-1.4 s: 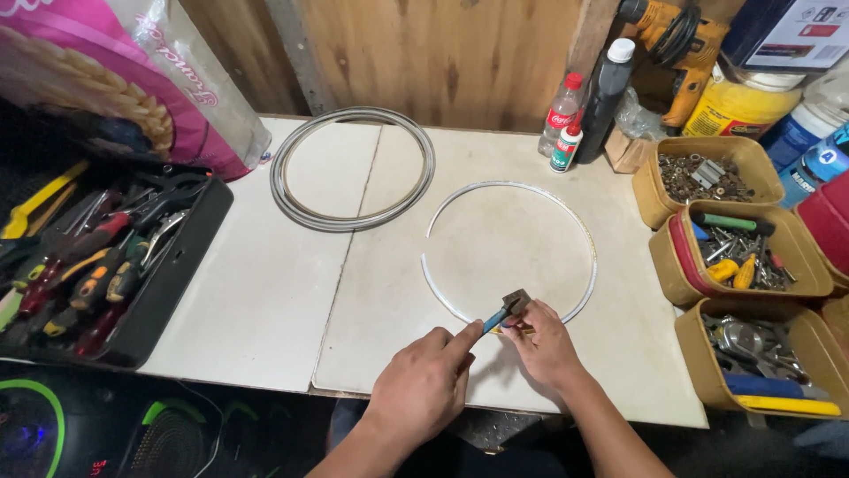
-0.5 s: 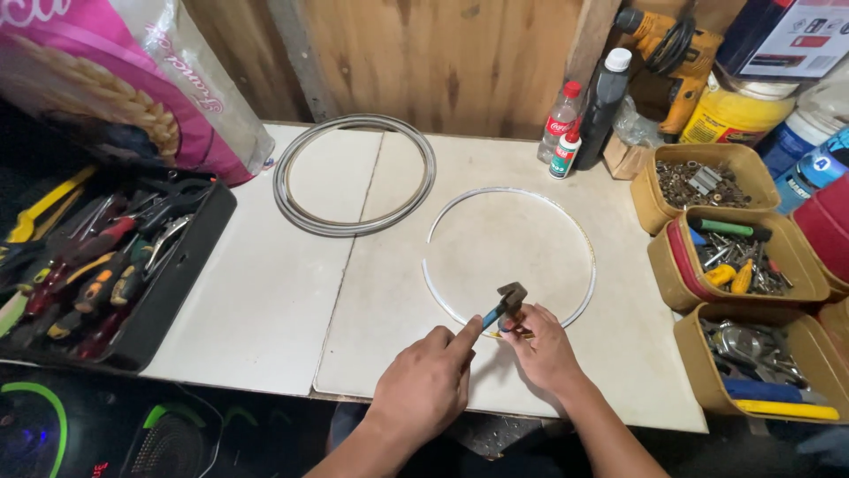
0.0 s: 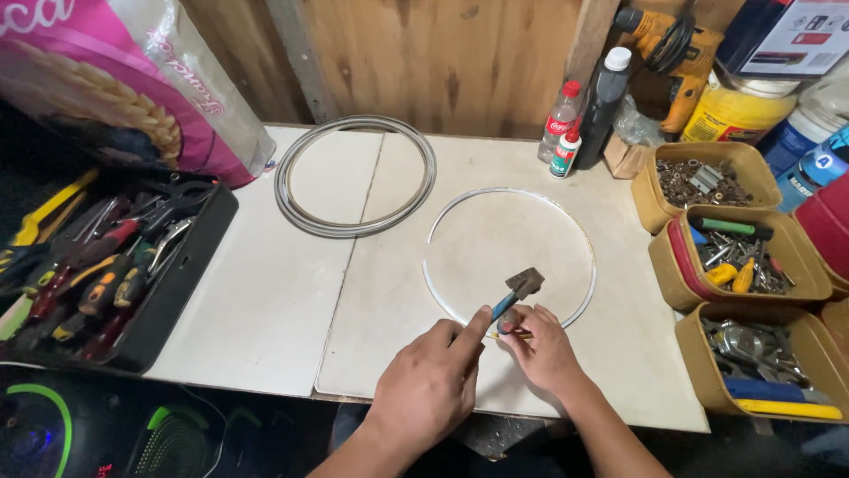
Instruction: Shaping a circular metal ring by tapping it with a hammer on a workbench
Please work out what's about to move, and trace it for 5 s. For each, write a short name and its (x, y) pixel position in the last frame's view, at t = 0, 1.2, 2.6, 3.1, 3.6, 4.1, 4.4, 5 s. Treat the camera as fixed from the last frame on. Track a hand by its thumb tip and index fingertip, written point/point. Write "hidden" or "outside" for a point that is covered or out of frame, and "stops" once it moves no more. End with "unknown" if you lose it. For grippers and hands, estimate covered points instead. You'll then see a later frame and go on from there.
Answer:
claw hammer with blue and black handle: (494, 313) (491, 313) (485, 328) (486, 328) (494, 326) (486, 338) (483, 335) (357, 323)
left hand: (475, 357)/(485, 311) (475, 356)/(483, 311) (470, 368)/(479, 324) (468, 372)/(479, 325) (472, 374)/(484, 327) (471, 380)/(480, 335) (466, 375)/(477, 331) (351, 354)/(355, 323)
right hand: (503, 333)/(509, 334) (505, 331)/(509, 332) (505, 332)/(509, 333) (505, 333)/(510, 334) (506, 334)/(506, 333) (505, 335)/(504, 334) (506, 335)/(505, 334) (506, 336)/(501, 317)

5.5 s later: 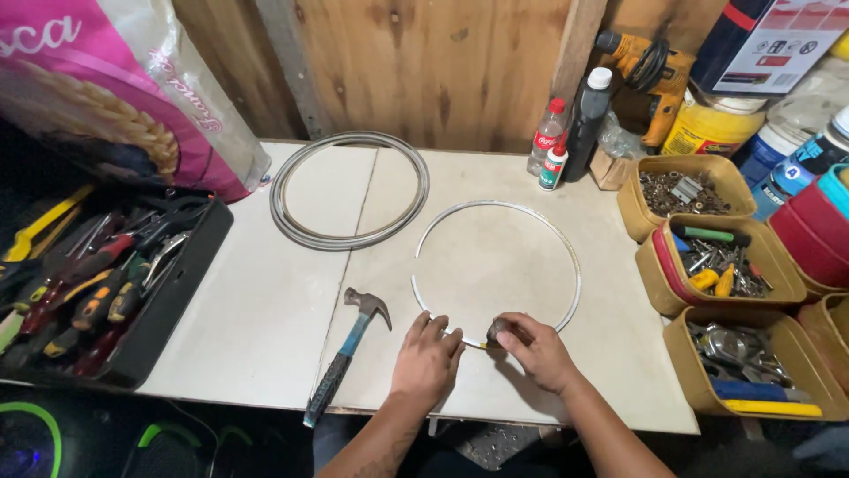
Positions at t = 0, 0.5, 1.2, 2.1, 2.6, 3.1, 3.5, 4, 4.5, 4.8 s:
short punch tool with dark red handle: (497, 332) (499, 326) (521, 311) (541, 342) stops
left hand: (462, 345)/(460, 332) (463, 342)/(460, 334) (461, 345)/(460, 330) (485, 351)/(482, 351) (487, 354)/(482, 353) (493, 343)/(485, 336) (472, 338)/(469, 336) (486, 345)/(481, 340) (419, 365)/(406, 365) (347, 435)/(345, 440)
right hand: (499, 334)/(494, 325) (503, 316)/(496, 322) (532, 296)/(521, 309) (538, 352)/(528, 340) (536, 357)/(535, 354) (539, 357)/(533, 353) (537, 359)/(533, 352) (535, 360)/(533, 351) (524, 355)/(526, 342) (527, 345)/(529, 335)

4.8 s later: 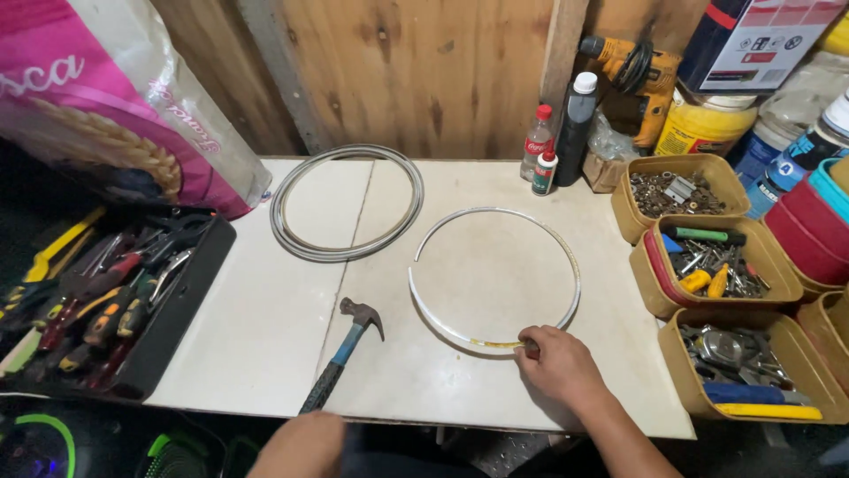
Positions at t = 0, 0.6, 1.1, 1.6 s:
short punch tool with dark red handle: (531, 348) (529, 347) (522, 350) (528, 323)
left hand: (339, 441)/(339, 446) (361, 466)/(359, 459) (423, 419)/(436, 381) (338, 460)/(314, 468)
right hand: (518, 350)/(521, 339) (517, 350)/(522, 343) (514, 355)/(518, 348) (518, 338)/(513, 313)

